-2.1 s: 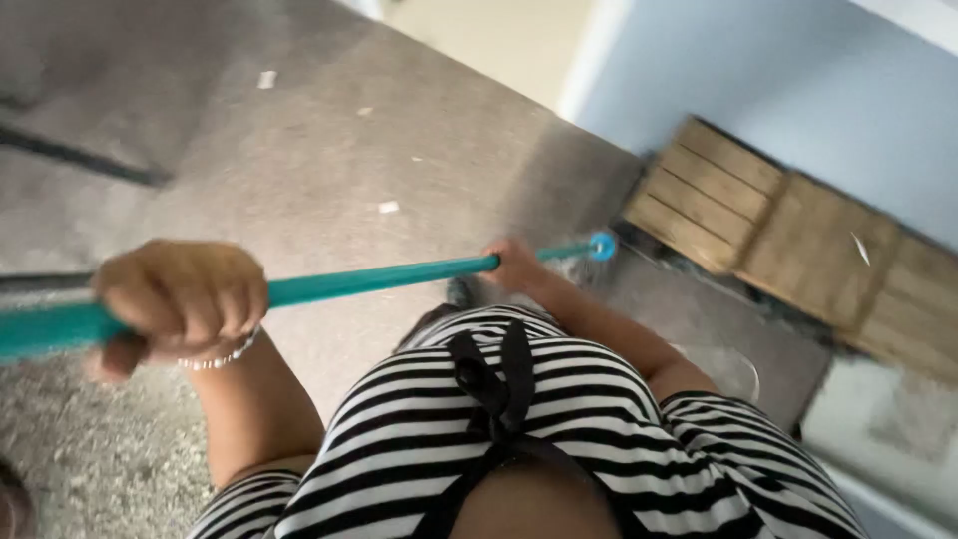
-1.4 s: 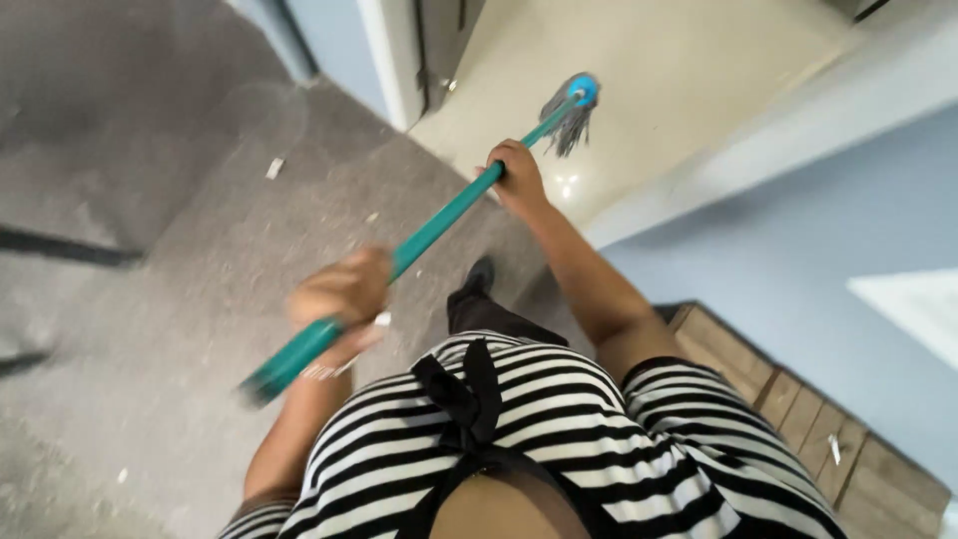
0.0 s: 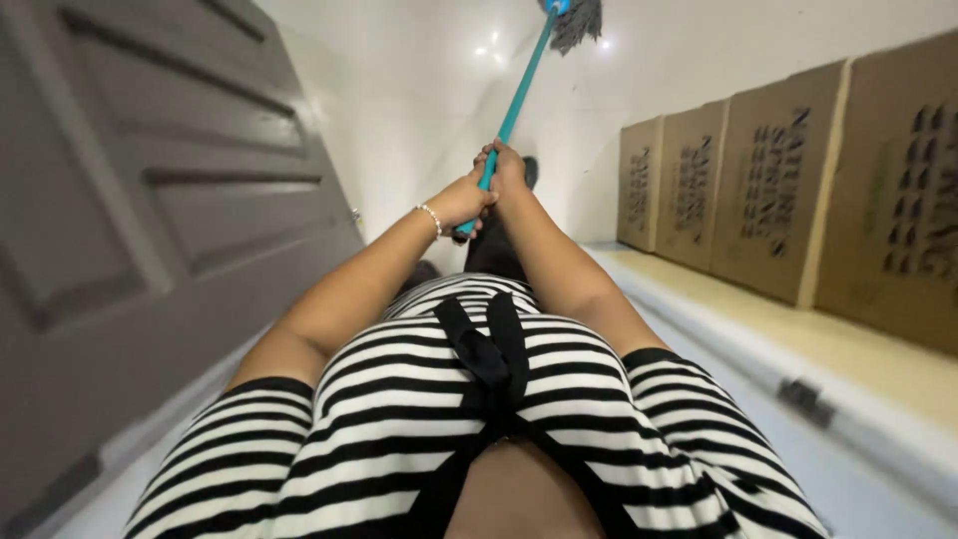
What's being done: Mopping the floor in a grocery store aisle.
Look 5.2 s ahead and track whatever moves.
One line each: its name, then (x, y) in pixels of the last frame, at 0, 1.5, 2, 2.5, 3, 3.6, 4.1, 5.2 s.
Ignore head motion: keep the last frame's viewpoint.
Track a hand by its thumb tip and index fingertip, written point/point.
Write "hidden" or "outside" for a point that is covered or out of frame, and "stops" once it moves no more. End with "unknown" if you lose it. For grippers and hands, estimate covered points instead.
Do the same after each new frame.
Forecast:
string mop with teal handle: (519, 97) outside outside outside outside outside outside outside
left hand: (496, 195)/(488, 157) outside outside outside outside outside outside outside
right hand: (497, 137)/(492, 146) outside outside outside outside outside outside outside

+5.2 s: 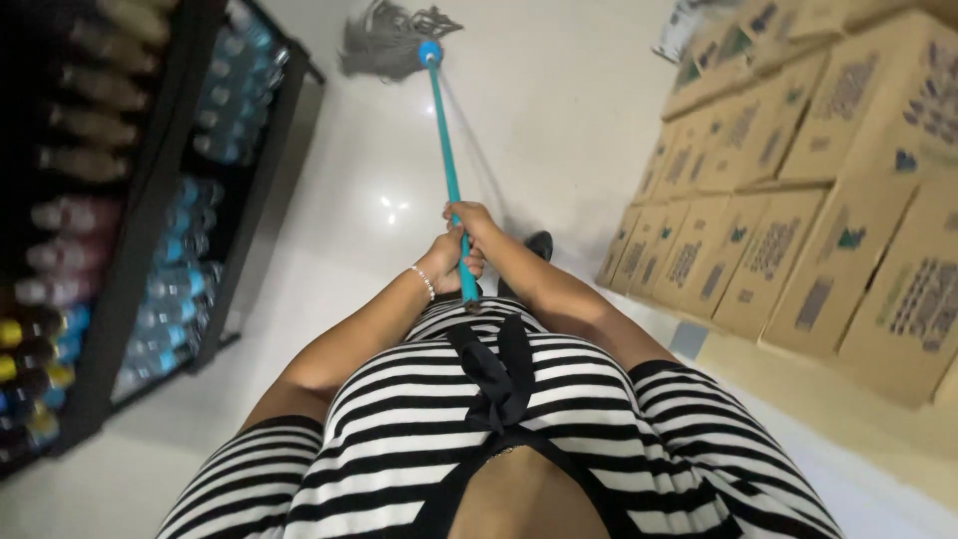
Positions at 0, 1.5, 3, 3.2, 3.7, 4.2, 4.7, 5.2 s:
string mop with teal handle: (445, 142) (393, 26) outside outside outside outside outside outside
left hand: (459, 220)/(471, 243) (428, 89)/(435, 97) outside outside outside outside outside outside
right hand: (449, 207)/(447, 215) (475, 88)/(464, 97) outside outside outside outside outside outside

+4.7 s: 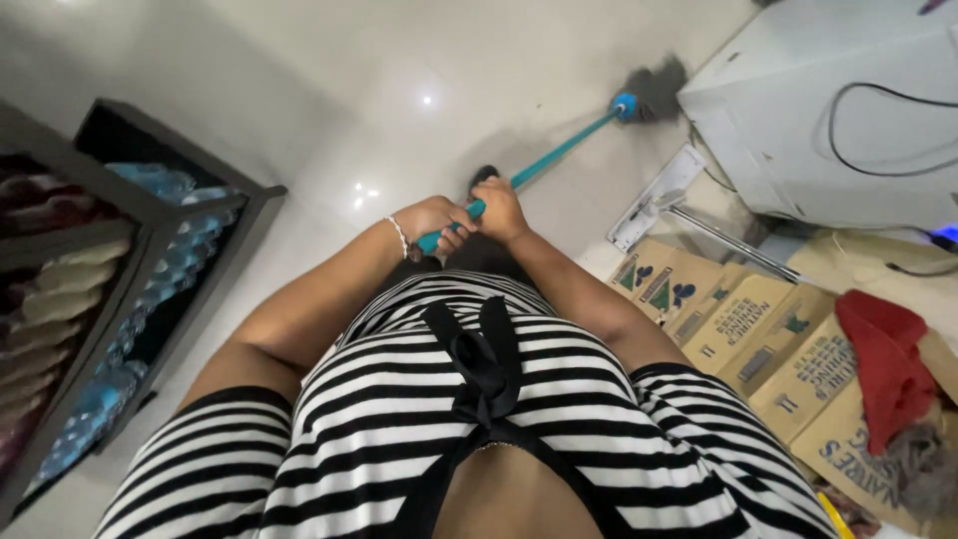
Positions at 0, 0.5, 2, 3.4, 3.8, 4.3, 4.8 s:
string mop with teal handle: (554, 156) (377, 167) (490, 177) (698, 82) (673, 101) (741, 56) (697, 18)
left hand: (473, 223)/(473, 225) (350, 272)/(350, 279) (428, 259)/(429, 266) (628, 116)/(630, 130) (599, 162)/(594, 169) (664, 120)/(660, 129) (634, 120)/(618, 125)
right hand: (467, 213)/(473, 205) (353, 269)/(352, 257) (424, 253)/(427, 238) (578, 201)/(601, 186) (586, 152)/(586, 132) (670, 110)/(667, 108) (604, 104)/(613, 107)

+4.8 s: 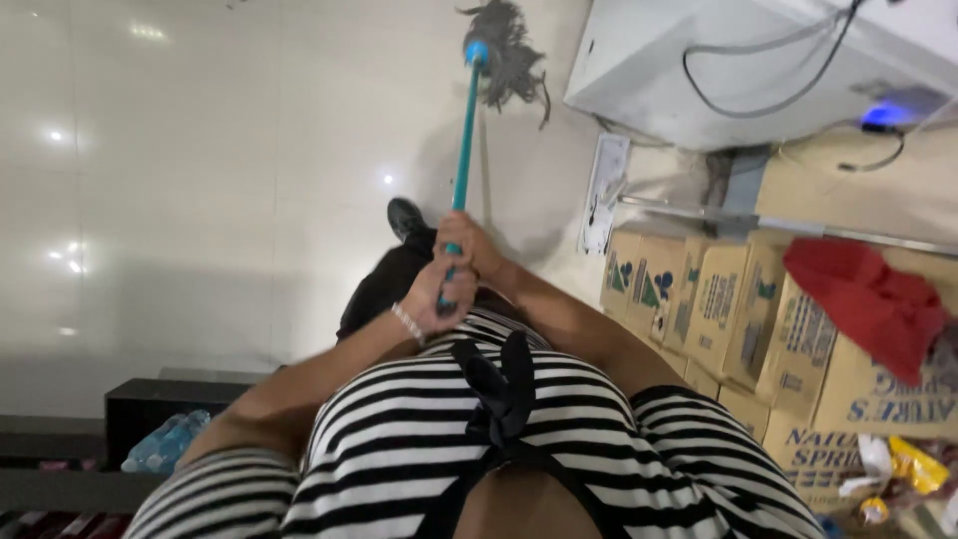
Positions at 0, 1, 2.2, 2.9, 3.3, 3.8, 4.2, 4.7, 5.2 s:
string mop with teal handle: (465, 150) outside (276, 122) (182, 340) (97, 130) outside outside (124, 167) (285, 391)
left hand: (465, 256)/(451, 272) (501, 18)/(493, 31) (328, 165)/(328, 193) (229, 333)/(236, 355) (166, 129)/(150, 155) outside outside (183, 134)/(187, 154) (306, 335)/(324, 343)
right hand: (435, 252)/(446, 248) (480, 50)/(487, 41) (319, 174)/(320, 160) (271, 320)/(261, 313) (179, 160)/(194, 145) outside outside (213, 193)/(209, 195) (341, 354)/(336, 362)

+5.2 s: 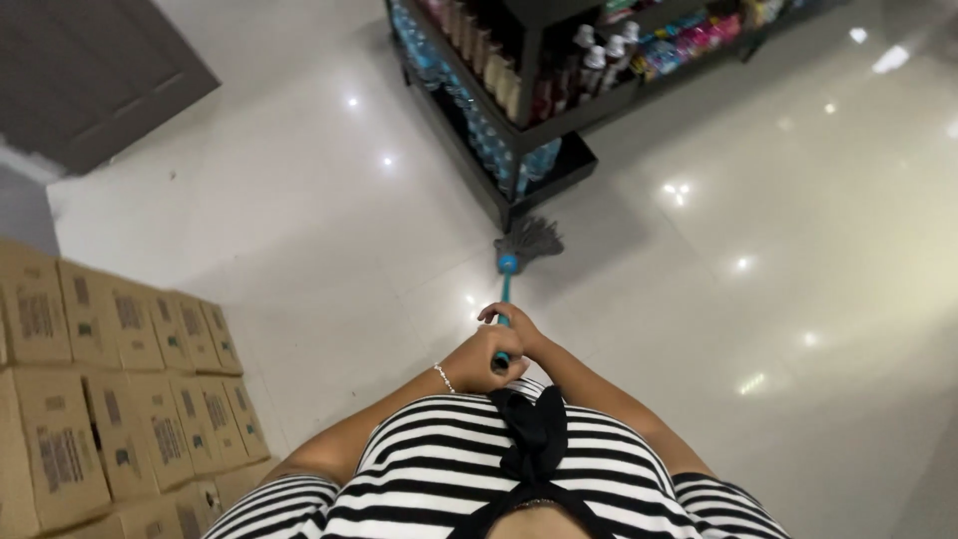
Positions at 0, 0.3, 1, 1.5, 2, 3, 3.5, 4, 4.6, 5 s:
string mop with teal handle: (506, 295) (480, 299) (537, 302) (595, 301) (692, 243) (593, 313) (646, 291) (647, 268) (682, 160) (706, 103)
left hand: (524, 367)/(508, 368) (512, 376)/(493, 376) (504, 344)/(493, 339) (559, 354)/(547, 346) (639, 298)/(630, 291) (597, 390)/(578, 376) (687, 358)/(668, 346) (677, 304)/(658, 309) (668, 234)/(665, 227) (699, 155)/(696, 149)
right hand: (484, 328)/(484, 319) (465, 336)/(474, 333) (501, 329)/(506, 320) (562, 344)/(565, 317) (651, 349)/(649, 339) (547, 345)/(557, 350) (604, 322)/(615, 332) (597, 327)/(589, 319) (670, 242)/(674, 218) (683, 227)/(693, 201)

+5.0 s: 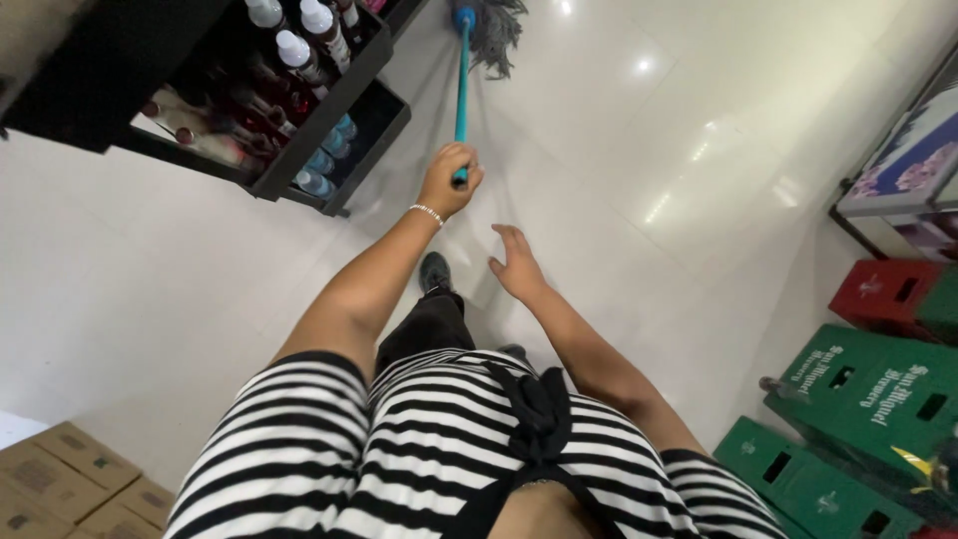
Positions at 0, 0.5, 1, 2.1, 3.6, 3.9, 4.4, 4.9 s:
string mop with teal handle: (463, 97) (511, 299) (538, 184) (549, 345) outside (343, 516) (560, 441) (662, 476)
left hand: (478, 174)/(470, 170) (507, 411)/(493, 409) (503, 291)/(500, 279) (537, 431)/(525, 422) outside outside outside outside
right hand: (489, 262)/(492, 226) (471, 343)/(477, 330) (506, 254)/(501, 228) (506, 396)/(510, 361) outside (362, 516)/(367, 516) (531, 445)/(539, 444) (603, 466)/(613, 468)

